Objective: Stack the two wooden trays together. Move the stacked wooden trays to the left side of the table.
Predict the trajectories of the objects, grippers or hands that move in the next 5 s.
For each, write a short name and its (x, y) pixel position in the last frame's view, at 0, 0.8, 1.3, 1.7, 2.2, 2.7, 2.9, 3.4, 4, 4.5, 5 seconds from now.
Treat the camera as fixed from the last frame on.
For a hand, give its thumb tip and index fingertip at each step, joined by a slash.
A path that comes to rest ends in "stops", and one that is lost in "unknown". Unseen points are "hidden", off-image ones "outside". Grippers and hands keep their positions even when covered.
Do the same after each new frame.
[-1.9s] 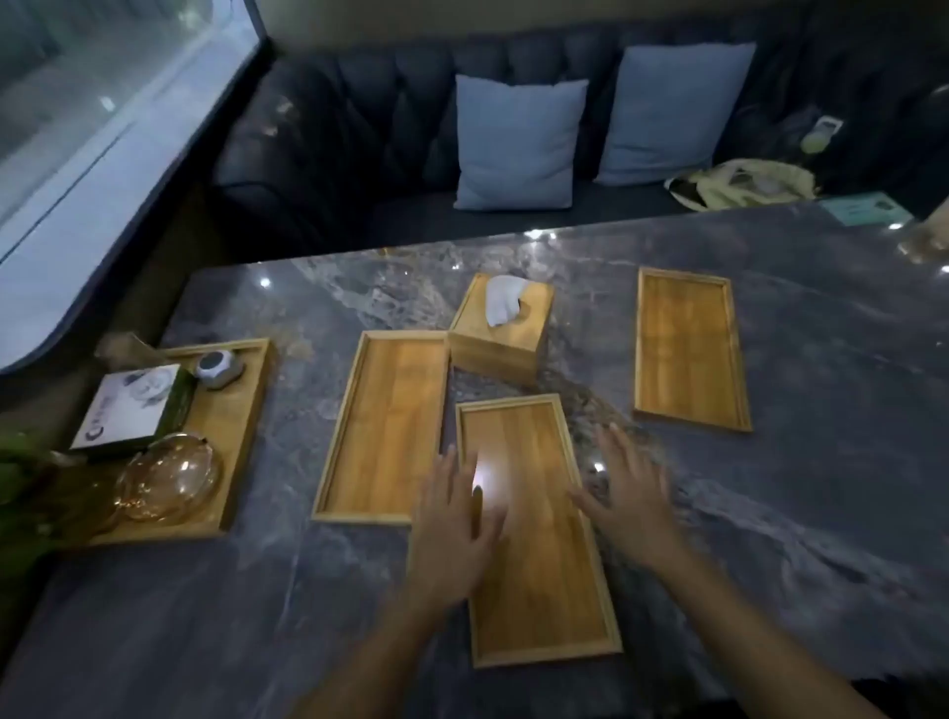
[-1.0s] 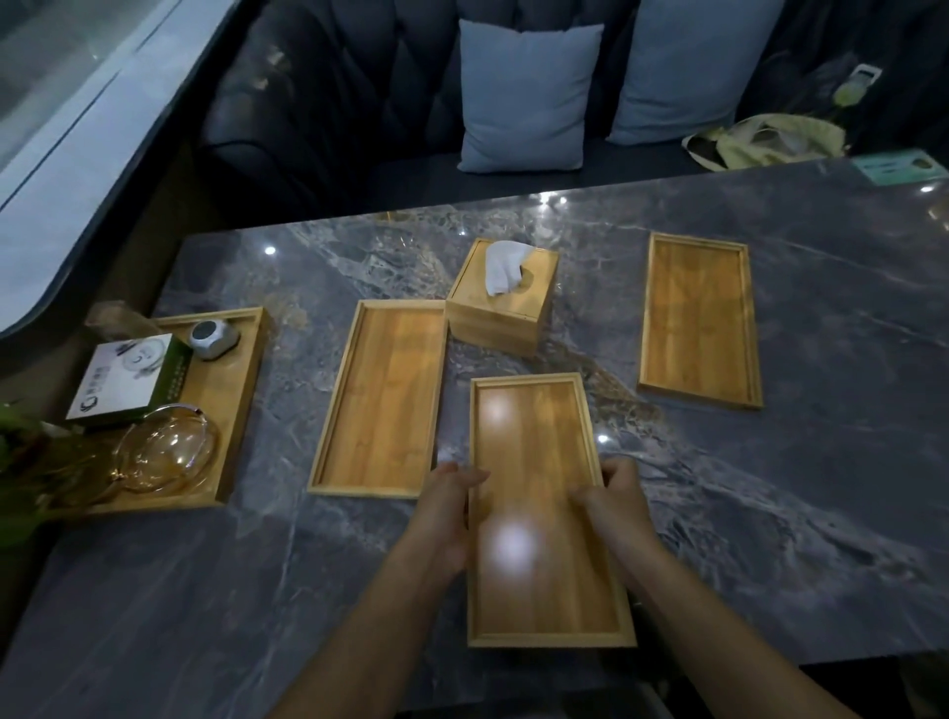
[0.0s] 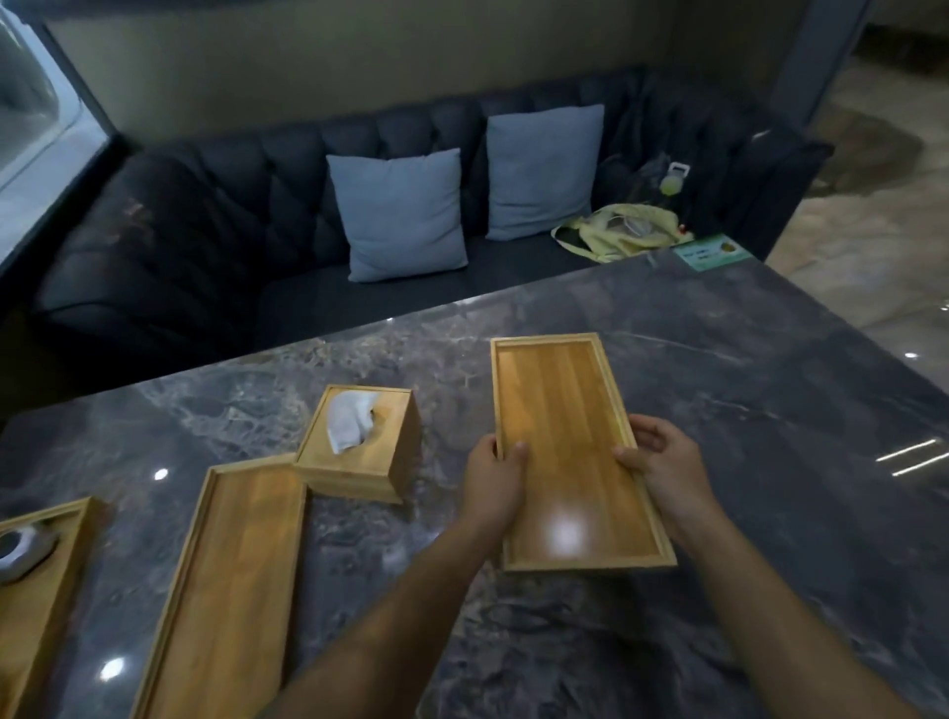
rectangular wooden tray: (569, 445) (564, 414) (561, 417) (561, 421) (563, 423) (562, 418) (562, 419) (559, 402) (328, 365) (166, 571) (203, 592)
left hand: (520, 437)/(522, 436) (525, 432)/(514, 390) (516, 425)/(525, 434) (514, 431)/(522, 435) (518, 391)/(516, 383) (522, 429)/(513, 430) (524, 440)/(520, 442) (521, 429)/(536, 414) (284, 410)/(292, 401) (128, 611)/(134, 596) (158, 629)/(164, 594)
right hand: (611, 448)/(616, 417) (603, 426)/(606, 400) (604, 428)/(601, 414) (603, 436)/(600, 410) (595, 392)/(594, 365) (603, 423)/(616, 406) (599, 433)/(602, 429) (595, 426)/(592, 406) (391, 384)/(398, 348) (220, 595)/(242, 539) (252, 622)/(292, 566)

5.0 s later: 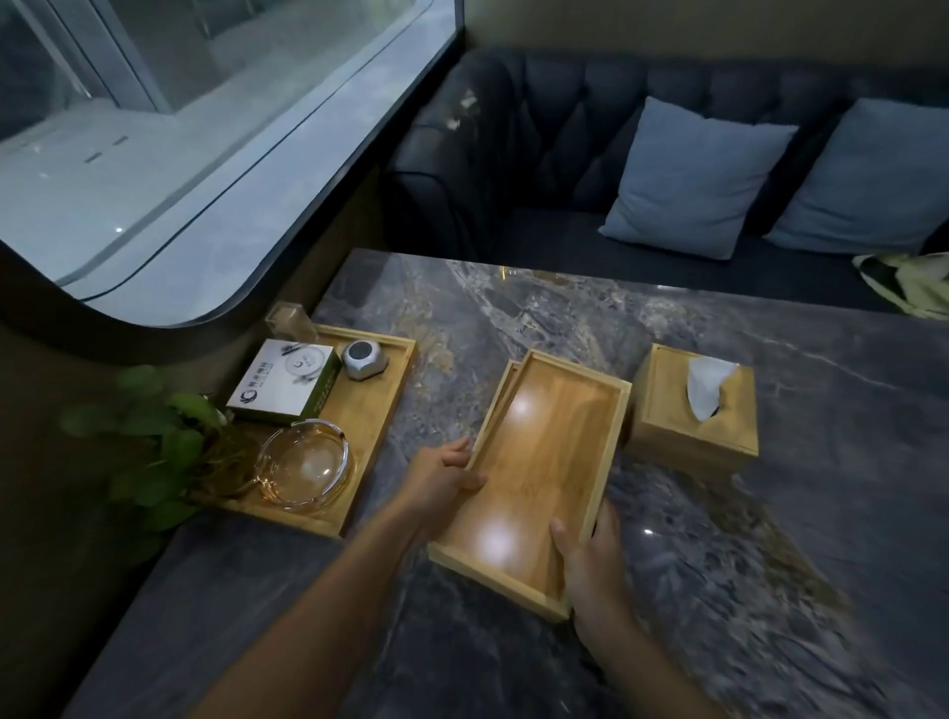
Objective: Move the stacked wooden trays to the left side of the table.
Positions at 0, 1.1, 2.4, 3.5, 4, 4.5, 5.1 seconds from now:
left hand: (482, 480)/(477, 451) (456, 569)/(463, 531) (463, 564)/(460, 548) (457, 562)/(455, 548) (453, 561)/(454, 548) (453, 560)/(456, 545) (437, 502)/(439, 474)
right hand: (553, 516)/(584, 486) (547, 608)/(551, 553) (561, 597)/(562, 576) (555, 597)/(562, 576) (559, 594)/(561, 566) (558, 593)/(561, 566) (600, 532)/(611, 516)

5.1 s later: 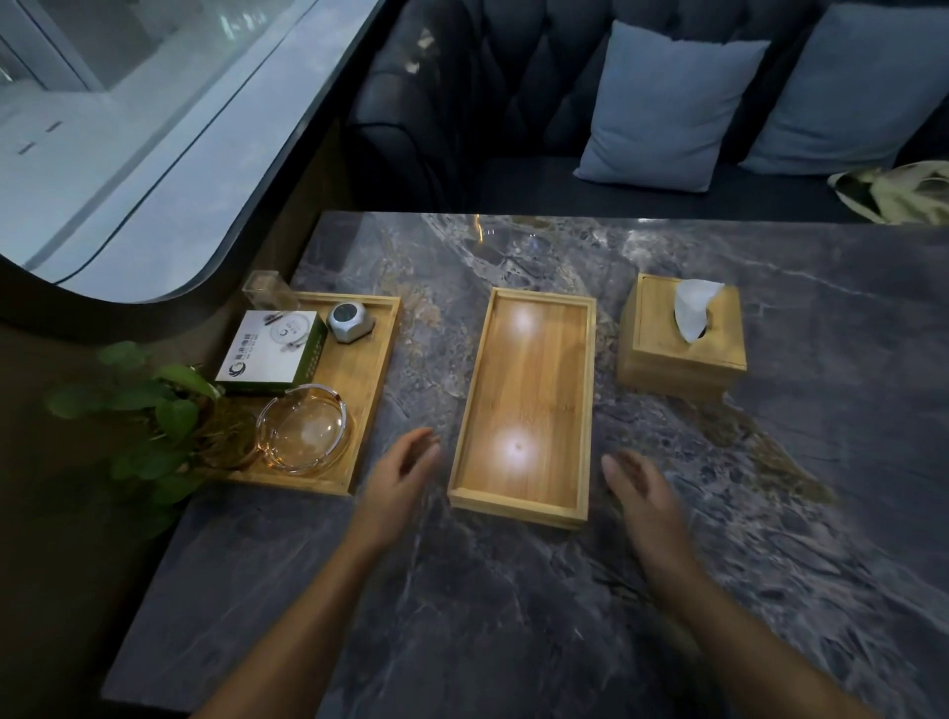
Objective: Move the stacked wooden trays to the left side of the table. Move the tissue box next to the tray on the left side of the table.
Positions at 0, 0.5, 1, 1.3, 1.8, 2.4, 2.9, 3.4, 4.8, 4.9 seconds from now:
rectangular wooden tray: (531, 400) (528, 398) (455, 388) (441, 387) (430, 384) (429, 384) (432, 376) stops
wooden tissue box: (682, 335) (682, 335) (682, 335) (682, 335) (682, 335) (682, 335) (682, 335) (680, 337) (431, 434) (369, 486)
left hand: (441, 448)/(439, 422) (474, 396)/(492, 379) (398, 384)/(411, 366) (387, 380)/(394, 365) (394, 393)/(373, 371) (398, 397)/(371, 368) (557, 332)/(552, 326) (652, 350)/(624, 363) (375, 396)/(384, 400) (310, 452)/(325, 453)
right hand: (601, 458)/(610, 444) (576, 403)/(577, 391) (495, 387)/(503, 375) (495, 372)/(499, 372) (469, 352)/(465, 353) (465, 354)/(464, 349) (587, 325)/(585, 320) (714, 303)/(725, 278) (480, 420)/(497, 376) (413, 469)/(437, 419)

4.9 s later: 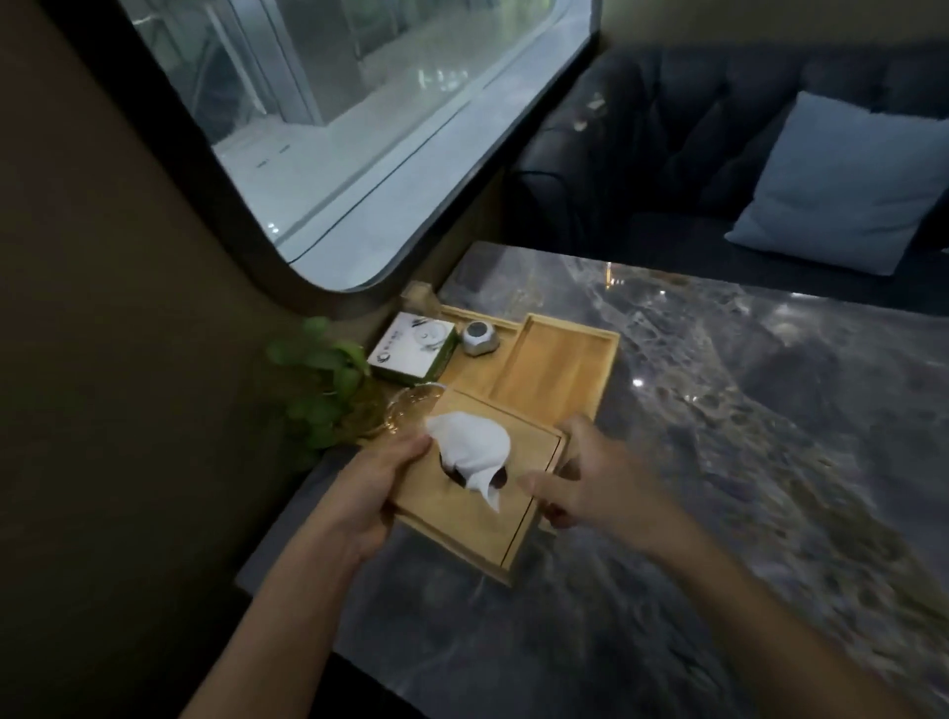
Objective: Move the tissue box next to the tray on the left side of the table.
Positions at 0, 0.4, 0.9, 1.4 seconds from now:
wooden tissue box: (472, 477) (381, 551) (363, 532) (362, 507)
left hand: (431, 435)/(442, 439) (341, 516)/(358, 518) (333, 537)/(303, 512) (333, 512)/(324, 496)
right hand: (514, 471)/(542, 435) (402, 543)/(430, 503) (379, 633)/(399, 500) (383, 573)/(383, 490)

